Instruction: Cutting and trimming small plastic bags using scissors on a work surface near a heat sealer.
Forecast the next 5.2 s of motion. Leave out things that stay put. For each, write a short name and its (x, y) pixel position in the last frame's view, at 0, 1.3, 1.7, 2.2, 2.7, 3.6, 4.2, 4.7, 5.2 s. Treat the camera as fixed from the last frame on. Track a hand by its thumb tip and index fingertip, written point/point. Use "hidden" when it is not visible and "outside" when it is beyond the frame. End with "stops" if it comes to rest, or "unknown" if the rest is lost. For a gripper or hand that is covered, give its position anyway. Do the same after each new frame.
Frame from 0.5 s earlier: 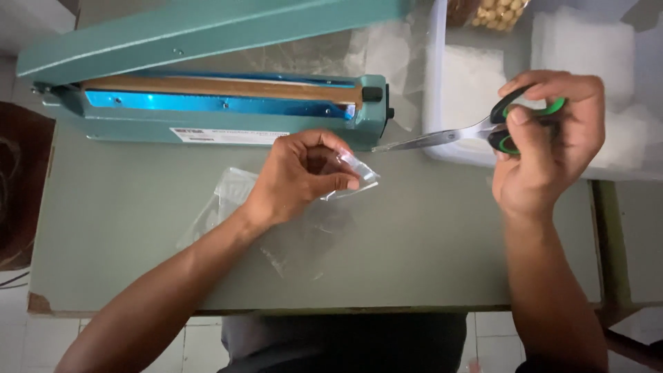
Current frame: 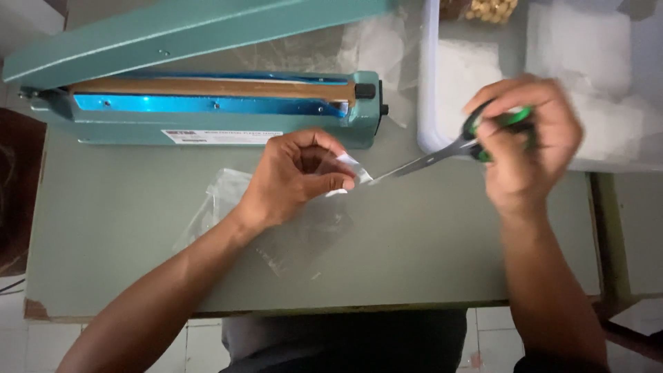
scissors with green and black handles: (462, 146) (387, 169) (448, 148) outside outside outside (582, 49) (539, 42) outside
small clear plastic bag: (348, 174) (349, 189) (357, 186) (555, 135) (616, 118) hidden hidden hidden hidden
small packet of yellow nuts: (492, 9) (492, 9) (492, 9) (492, 9) (492, 9) (492, 9) (492, 9) (509, 0) (596, 122)
left hand: (353, 182)/(345, 160) (342, 171)/(356, 142) (346, 174)/(362, 143) (558, 122)/(541, 133) (574, 105)/(594, 114) (575, 205)/(556, 195) (308, 244)/(311, 233) (304, 252)/(303, 236) (303, 251)/(298, 225)
right hand: (486, 122)/(490, 112) (384, 160)/(386, 143) (465, 128)/(474, 99) outside outside outside outside outside (616, 105)/(613, 110)

